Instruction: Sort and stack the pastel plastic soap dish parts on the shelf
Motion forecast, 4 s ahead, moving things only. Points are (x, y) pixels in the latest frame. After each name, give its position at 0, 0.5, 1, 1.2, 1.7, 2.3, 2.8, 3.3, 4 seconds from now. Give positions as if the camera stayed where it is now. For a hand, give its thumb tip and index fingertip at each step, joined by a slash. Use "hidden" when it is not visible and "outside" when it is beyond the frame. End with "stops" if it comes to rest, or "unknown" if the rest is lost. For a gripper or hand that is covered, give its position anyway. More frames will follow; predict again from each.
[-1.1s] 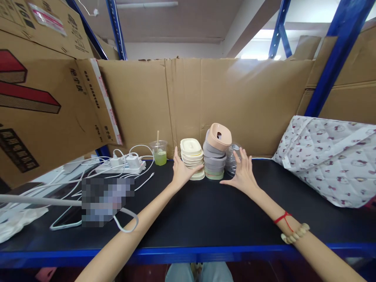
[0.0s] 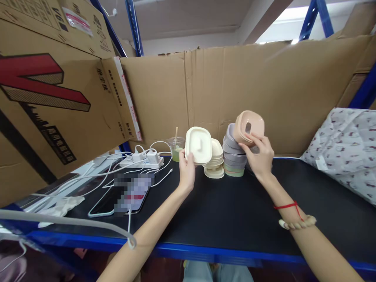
pink soap dish tray: (249, 128) (212, 151) (212, 161) (216, 170) (218, 184) (223, 169) (216, 165) (213, 163) hidden
cream soap dish base: (199, 146) (202, 170) (211, 160) (214, 170) (217, 182) (220, 167) (216, 165) (214, 165) hidden
clear soap dish lid: (259, 149) (259, 149) (259, 149) (259, 149) (260, 150) (260, 141) (217, 162) (213, 161) hidden
left hand: (190, 153)/(188, 151) (199, 154)/(201, 148) (204, 161)/(204, 152) (213, 160)/(209, 161) (212, 169)/(219, 173) (207, 158)/(213, 157) (214, 160)/(205, 154) (211, 160)/(202, 151) unknown
right hand: (242, 141)/(245, 136) (215, 173)/(213, 164) (218, 174)/(230, 147) (219, 171)/(226, 150) (254, 152)/(265, 143) (257, 160)/(266, 142) (219, 179)/(222, 161) (217, 179)/(221, 162) (240, 154)/(242, 141)

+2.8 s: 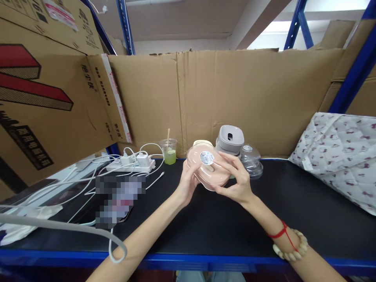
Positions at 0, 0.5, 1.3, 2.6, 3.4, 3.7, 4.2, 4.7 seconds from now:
pink soap dish tray: (207, 167) (204, 165) hidden (175, 179) stops
cream soap dish base: (208, 167) (206, 167) hidden hidden (178, 180) stops
clear soap dish lid: (208, 164) (204, 163) hidden (176, 174) stops
lavender soap dish tray: (231, 137) (231, 137) (231, 137) (212, 142) (212, 175) (212, 180) (216, 179) (213, 180)
cream soap dish base: (203, 142) (203, 142) (203, 142) (192, 153) (212, 170) (212, 173) (215, 178) (213, 178)
right hand: (211, 181)/(214, 162) (208, 182)/(213, 164) (231, 156)/(234, 143) (226, 163)/(218, 161) (215, 168)/(219, 152) (213, 172)/(218, 161) (232, 159)/(228, 154) (241, 157)/(245, 150)

